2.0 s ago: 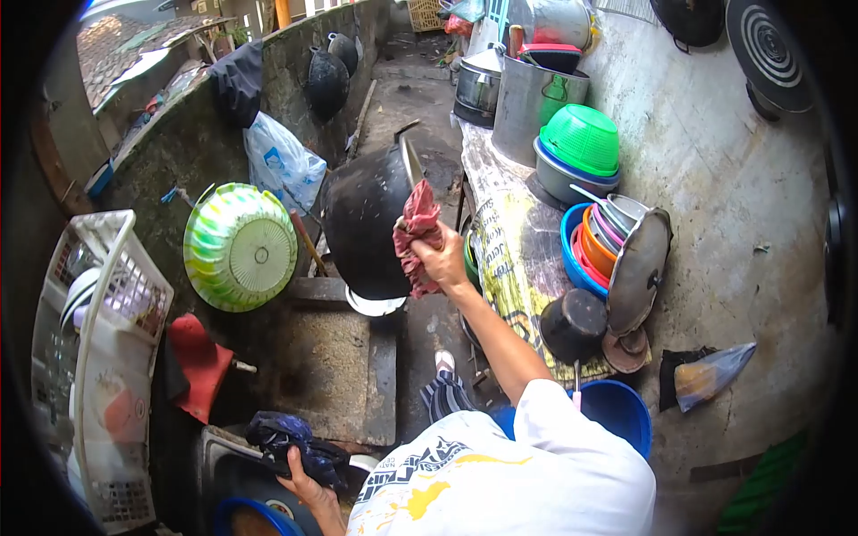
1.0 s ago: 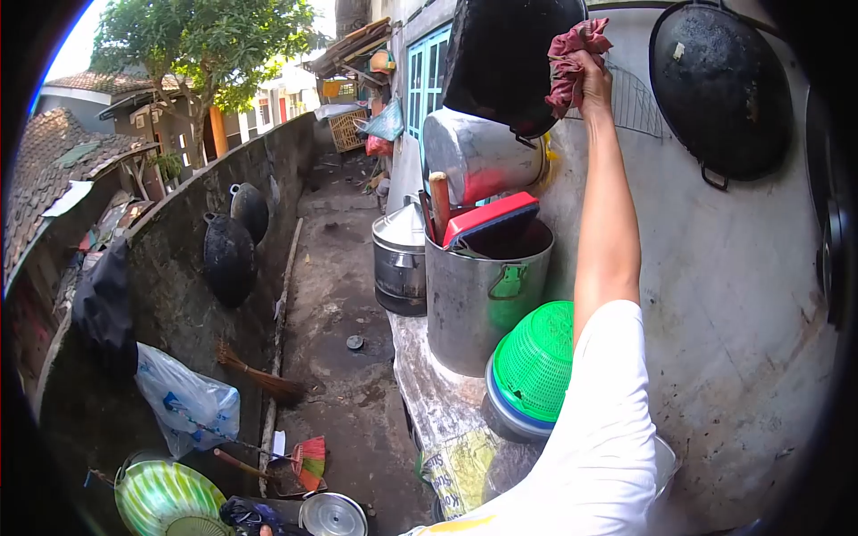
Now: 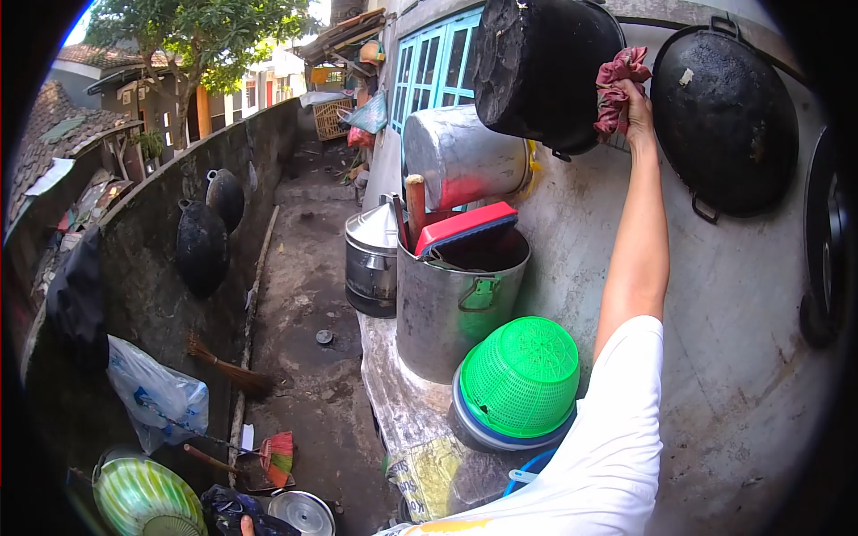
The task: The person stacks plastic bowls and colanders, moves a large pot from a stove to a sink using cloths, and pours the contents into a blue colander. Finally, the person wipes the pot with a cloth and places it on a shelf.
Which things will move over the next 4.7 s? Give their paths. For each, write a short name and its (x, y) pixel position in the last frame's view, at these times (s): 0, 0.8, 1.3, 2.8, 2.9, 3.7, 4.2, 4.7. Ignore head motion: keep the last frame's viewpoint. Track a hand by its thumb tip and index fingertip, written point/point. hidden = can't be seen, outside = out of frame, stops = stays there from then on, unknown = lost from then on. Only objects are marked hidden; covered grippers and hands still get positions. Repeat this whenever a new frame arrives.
red cloth: (618, 90) (626, 158) (347, 403) hidden hidden hidden hidden hidden
dark navy cloth: (241, 513) outside hidden hidden hidden hidden hidden hidden
left hand: (246, 518)/(235, 511) outside/(226, 534) unknown
right hand: (619, 80)/(616, 81) (623, 151)/(643, 153) (340, 408)/(370, 386) unknown

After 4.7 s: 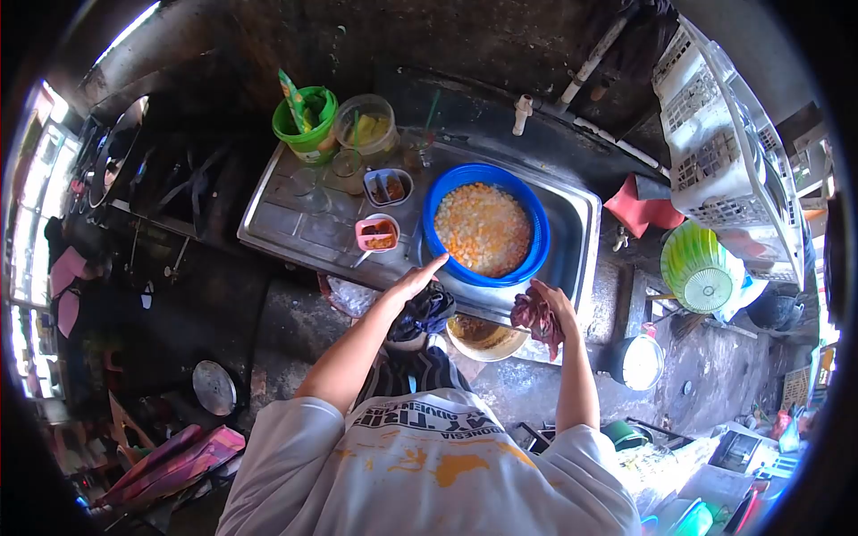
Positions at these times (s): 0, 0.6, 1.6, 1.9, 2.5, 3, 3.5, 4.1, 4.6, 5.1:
red cloth: (536, 319) (535, 293) (553, 291) (563, 300) (537, 291) (522, 301) (537, 310) (545, 283) (551, 273) (553, 272)
dark navy cloth: (424, 314) (451, 297) (459, 296) (452, 295) (456, 314) (444, 326) (446, 331) (445, 335) (461, 334) (470, 331)
blue colander with diced vegetables: (485, 226) (485, 225) (489, 221) (480, 220) (473, 221) (459, 213) (471, 213) (475, 218) (480, 218) (483, 217)
blue plastic basin: hidden hidden hidden hidden (529, 235) (512, 246) (530, 259) (541, 255) stops
left hand: (442, 258)/(438, 281) (463, 259)/(461, 267) (463, 252)/(462, 259) (458, 246)/(460, 249) (456, 256)/(459, 264) (439, 263)/(443, 268) (454, 264)/(458, 269) (455, 268)/(463, 278) (472, 271)/(476, 268) (477, 268)/(483, 269)
right hand: (536, 280)/(532, 294) (535, 277)/(529, 271) (560, 251)/(554, 270) (565, 272)/(556, 281) (535, 271)/(533, 281) (534, 278)/(532, 287) (556, 289)/(553, 298) (562, 264)/(561, 271) (565, 252)/(565, 257) (563, 249)/(568, 247)

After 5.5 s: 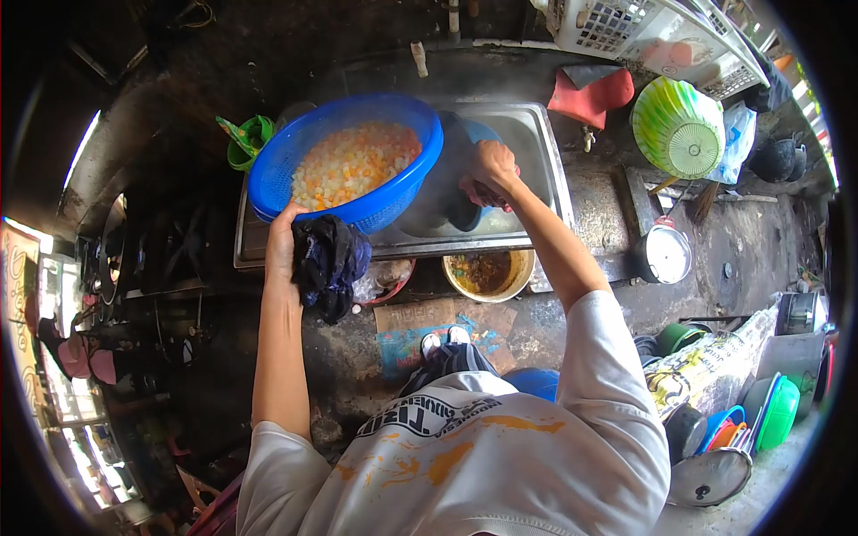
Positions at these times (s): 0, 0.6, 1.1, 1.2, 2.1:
red cloth: (485, 192) (570, 175) (536, 208) (524, 220) (521, 308)
dark navy cloth: (330, 265) (328, 269) (341, 274) (349, 272) (408, 331)
blue colander with diced vegetables: (346, 165) (337, 170) (332, 173) (343, 172) (440, 225)
blue plastic basin: (463, 172) (502, 136) (478, 169) (471, 178) (451, 237)
left hand: (304, 206)/(320, 202) (300, 210)/(318, 215) (307, 215)/(321, 215) (320, 215)/(333, 214) (414, 269)/(420, 272)
right hand: (471, 171)/(481, 158) (523, 152)/(529, 155) (536, 175)/(536, 178) (525, 186)/(522, 189) (520, 268)/(507, 261)

